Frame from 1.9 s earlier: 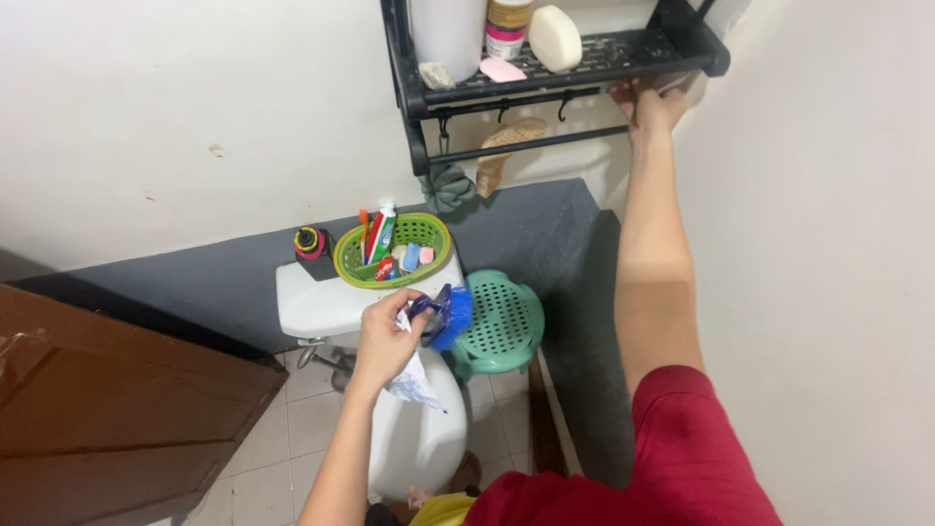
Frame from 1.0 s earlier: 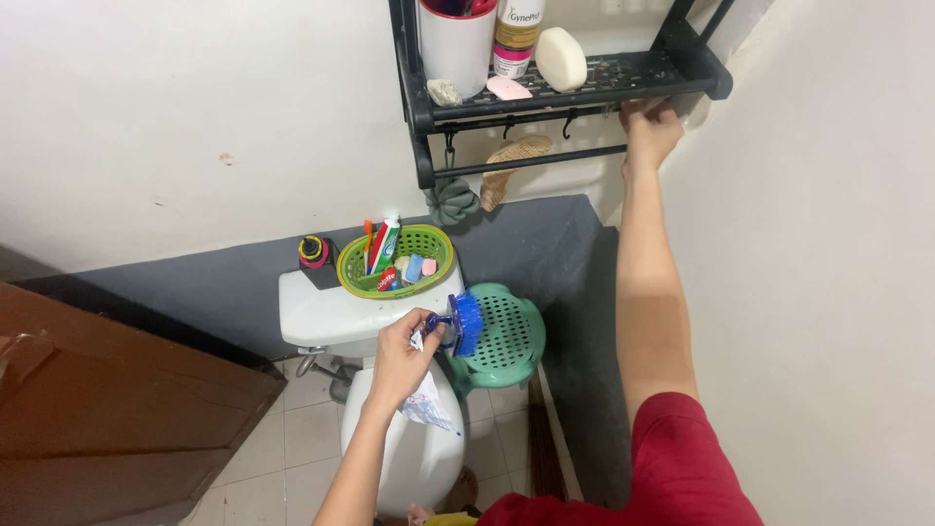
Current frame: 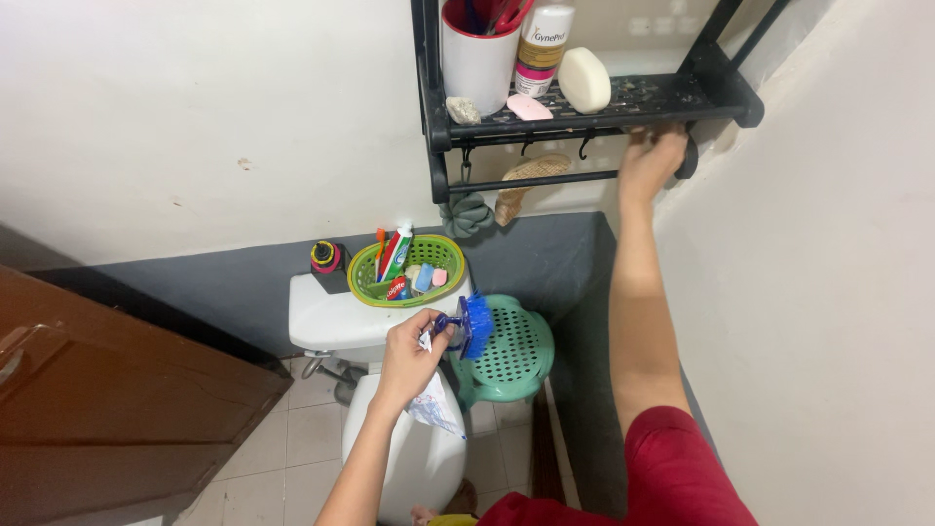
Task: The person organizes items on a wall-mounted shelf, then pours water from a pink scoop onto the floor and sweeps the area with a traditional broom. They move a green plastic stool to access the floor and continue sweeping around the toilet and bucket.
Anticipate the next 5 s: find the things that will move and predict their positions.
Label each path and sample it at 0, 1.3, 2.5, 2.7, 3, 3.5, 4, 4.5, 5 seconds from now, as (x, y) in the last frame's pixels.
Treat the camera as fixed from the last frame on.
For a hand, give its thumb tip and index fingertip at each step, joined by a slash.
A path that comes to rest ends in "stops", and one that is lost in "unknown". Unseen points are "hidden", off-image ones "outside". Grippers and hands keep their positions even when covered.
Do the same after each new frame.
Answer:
blue scrub brush: (470, 326) (473, 199) (455, 170) (516, 176) (528, 166) (602, 163) (560, 173) (486, 272) hidden
Ariel detergent sachet: (435, 402) (431, 395) (435, 360) (449, 337) (455, 320) (474, 328) (503, 300) (432, 376) (401, 407)
left hand: (450, 327)/(445, 323) (440, 319)/(430, 287) (448, 284)/(442, 259) (471, 259)/(467, 236) (482, 249)/(473, 224) (511, 260)/(507, 231) (535, 231)/(516, 189) (447, 315)/(442, 297) (380, 349)/(383, 344)
right hand: (634, 128)/(658, 118) (513, 223)/(535, 189) (516, 166)/(527, 160) (559, 189)/(571, 190) (553, 187)/(560, 194) (629, 184)/(630, 199) (609, 168)/(644, 163) (564, 297)/(545, 295) (456, 427)/(451, 397)

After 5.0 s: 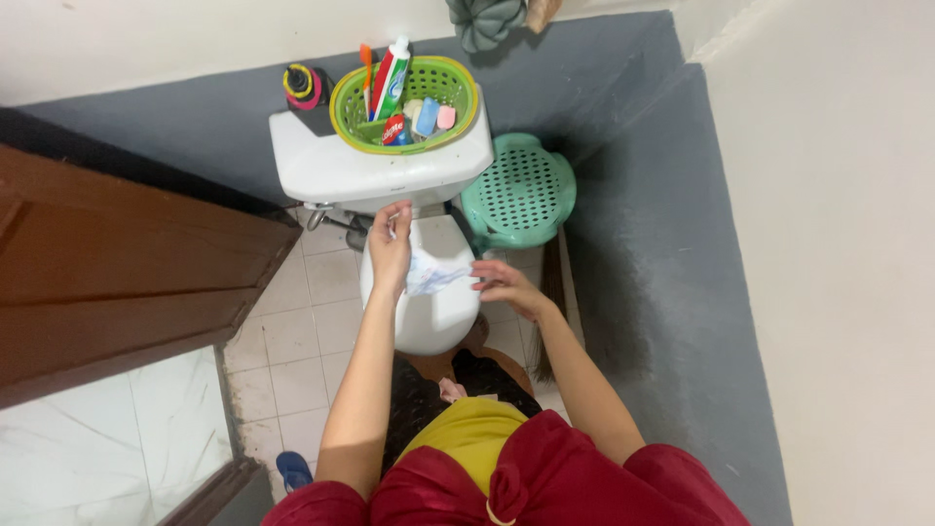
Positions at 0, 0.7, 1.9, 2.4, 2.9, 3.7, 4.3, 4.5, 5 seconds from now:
Ariel detergent sachet: (434, 272) (453, 227) (476, 307) (494, 279) (446, 344) (419, 392) (408, 330) (410, 262) (410, 262)
left hand: (409, 211)/(411, 206) (383, 248)/(389, 237) (305, 268)/(318, 251) (277, 284)/(285, 266) (364, 385)/(372, 348) (400, 457)/(403, 454) (384, 353)/(387, 352) (330, 336)/(343, 327) (254, 328)/(258, 326)
right hand: (486, 292)/(479, 264) (449, 255)/(444, 228) (442, 320)/(452, 314) (457, 300)/(467, 298) (409, 371)/(414, 349) outside (420, 516)/(424, 506) (377, 419)/(382, 409) (286, 346)/(285, 342)

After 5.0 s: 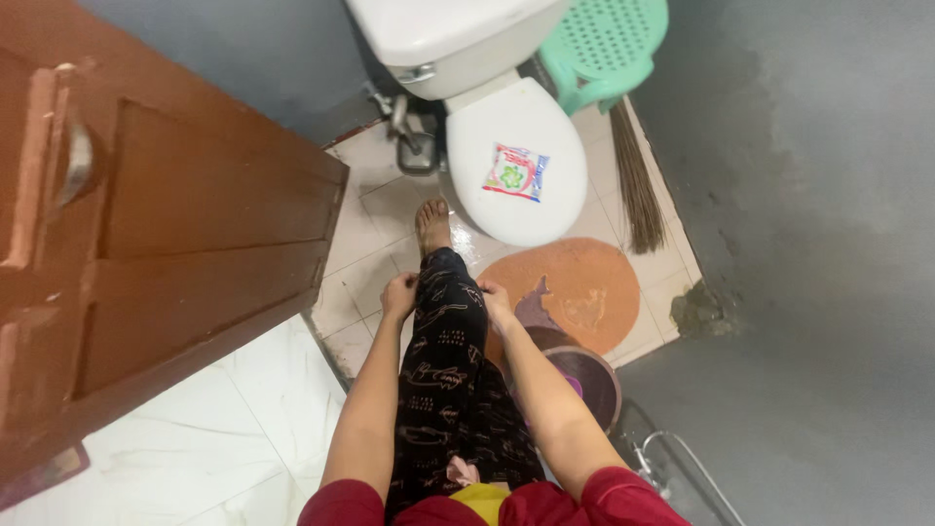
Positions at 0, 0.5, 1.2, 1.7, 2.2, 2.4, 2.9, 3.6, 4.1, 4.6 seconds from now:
stick broom: (634, 175) (634, 175) (634, 175) (634, 175) (634, 175) (634, 175) (638, 177) (671, 248) (682, 249) (799, 258)
green plastic stool: (606, 37) (606, 37) (606, 37) (606, 37) (606, 37) (606, 37) (606, 37) (623, 60) (625, 50) (640, 127)
left hand: (424, 274)/(422, 273) (387, 354)/(386, 349) (469, 265)/(475, 272) (474, 297)/(481, 284) (609, 204)/(619, 196) (652, 176)/(663, 171) (662, 122)/(675, 117) (643, 114)/(652, 100) (635, 114)/(646, 96) (654, 182)/(676, 156)
right hand: (466, 280)/(461, 277) (437, 335)/(430, 334) (531, 289)/(516, 285) (584, 323)/(582, 323) (657, 256)/(655, 260) (655, 232)/(654, 232) (623, 225)/(626, 224) (649, 222)/(635, 222) (664, 242)/(650, 241) (787, 305)/(765, 296)

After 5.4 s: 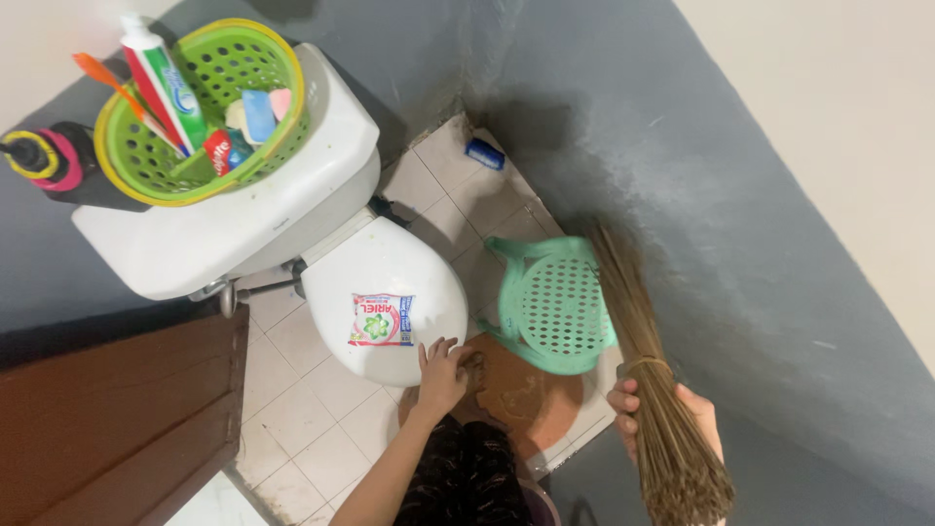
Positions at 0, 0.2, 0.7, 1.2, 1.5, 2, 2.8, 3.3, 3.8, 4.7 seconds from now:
stick broom: (647, 373) (526, 253) (510, 238) (500, 233) (491, 307) (490, 394) outside (462, 480) (444, 463) (432, 485)
left hand: (461, 371)/(469, 348) (459, 371)/(465, 347) (430, 377)/(437, 353) (429, 376)/(437, 351) (310, 392)/(314, 367) (255, 505)/(256, 480) outside (296, 522)/(301, 500) (311, 352)/(292, 346) unknown
right hand: (674, 379)/(629, 381) (562, 291)/(537, 290) (514, 225)/(505, 228) (499, 236)/(491, 239) (512, 351)/(495, 340) (487, 519)/(499, 497) outside outside (430, 470)/(444, 468) (434, 499)/(440, 490)

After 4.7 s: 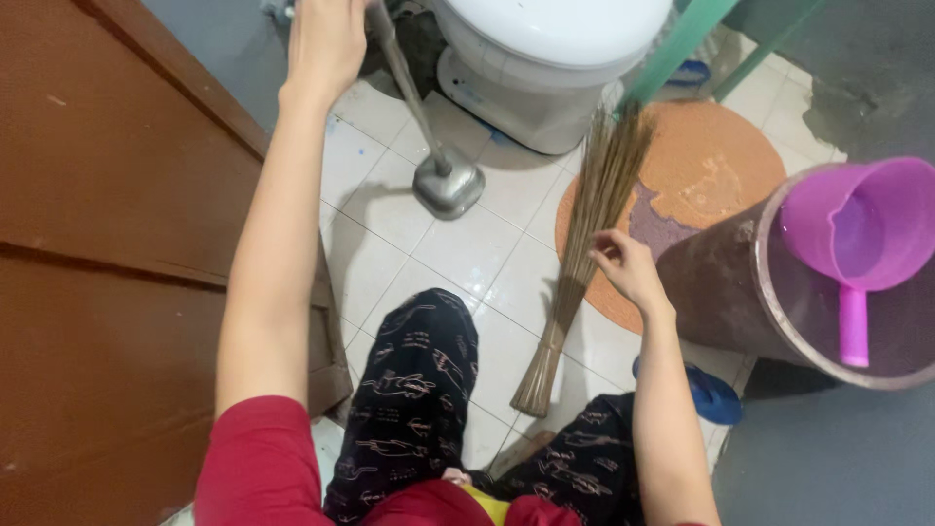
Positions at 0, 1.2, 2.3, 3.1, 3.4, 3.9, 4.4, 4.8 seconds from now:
Ariel detergent sachet: outside outside outside outside outside outside outside (561, 60)
gray toilet brush with holder: hidden (458, 194) (426, 198) stops
pink water scoop: (859, 226) (848, 225) (542, 209) (494, 177) (889, 178) (916, 314) stops
right hand: (592, 251)/(595, 235) (832, 274)/(901, 271) (577, 254)/(596, 237) (557, 249)/(561, 230) (846, 300)/(889, 291) (771, 307)/(774, 312) (807, 282)/(788, 289) (799, 269)/(780, 269)

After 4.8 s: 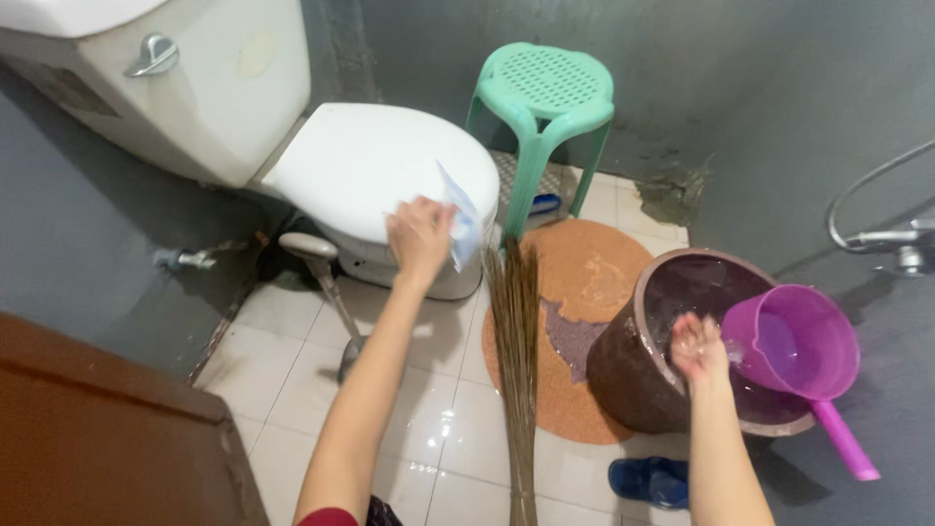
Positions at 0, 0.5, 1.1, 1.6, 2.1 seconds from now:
Ariel detergent sachet: (457, 216) (492, 309) (505, 347) (490, 361) (435, 335)
left hand: (450, 213)/(445, 224) (492, 304)/(486, 299) (420, 299)/(419, 285) (424, 310)/(425, 297) (401, 281)/(394, 263)
right hand: (705, 302)/(692, 307) (520, 318)/(495, 322) (517, 353)/(515, 339) (505, 365)/(495, 353) (453, 336)/(446, 323)

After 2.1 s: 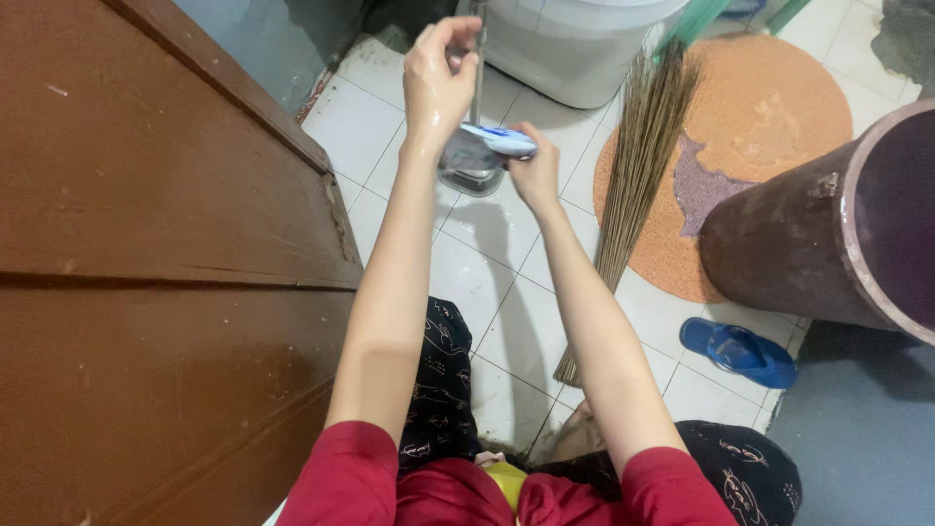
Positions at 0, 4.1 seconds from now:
Ariel detergent sachet: (489, 146) (669, 274)
gray toilet brush with holder: (472, 161) (796, 113)
left hand: (473, 56)/(471, 23) (876, 23)/outside
right hand: (509, 155)/(507, 135) (651, 278)/(654, 266)

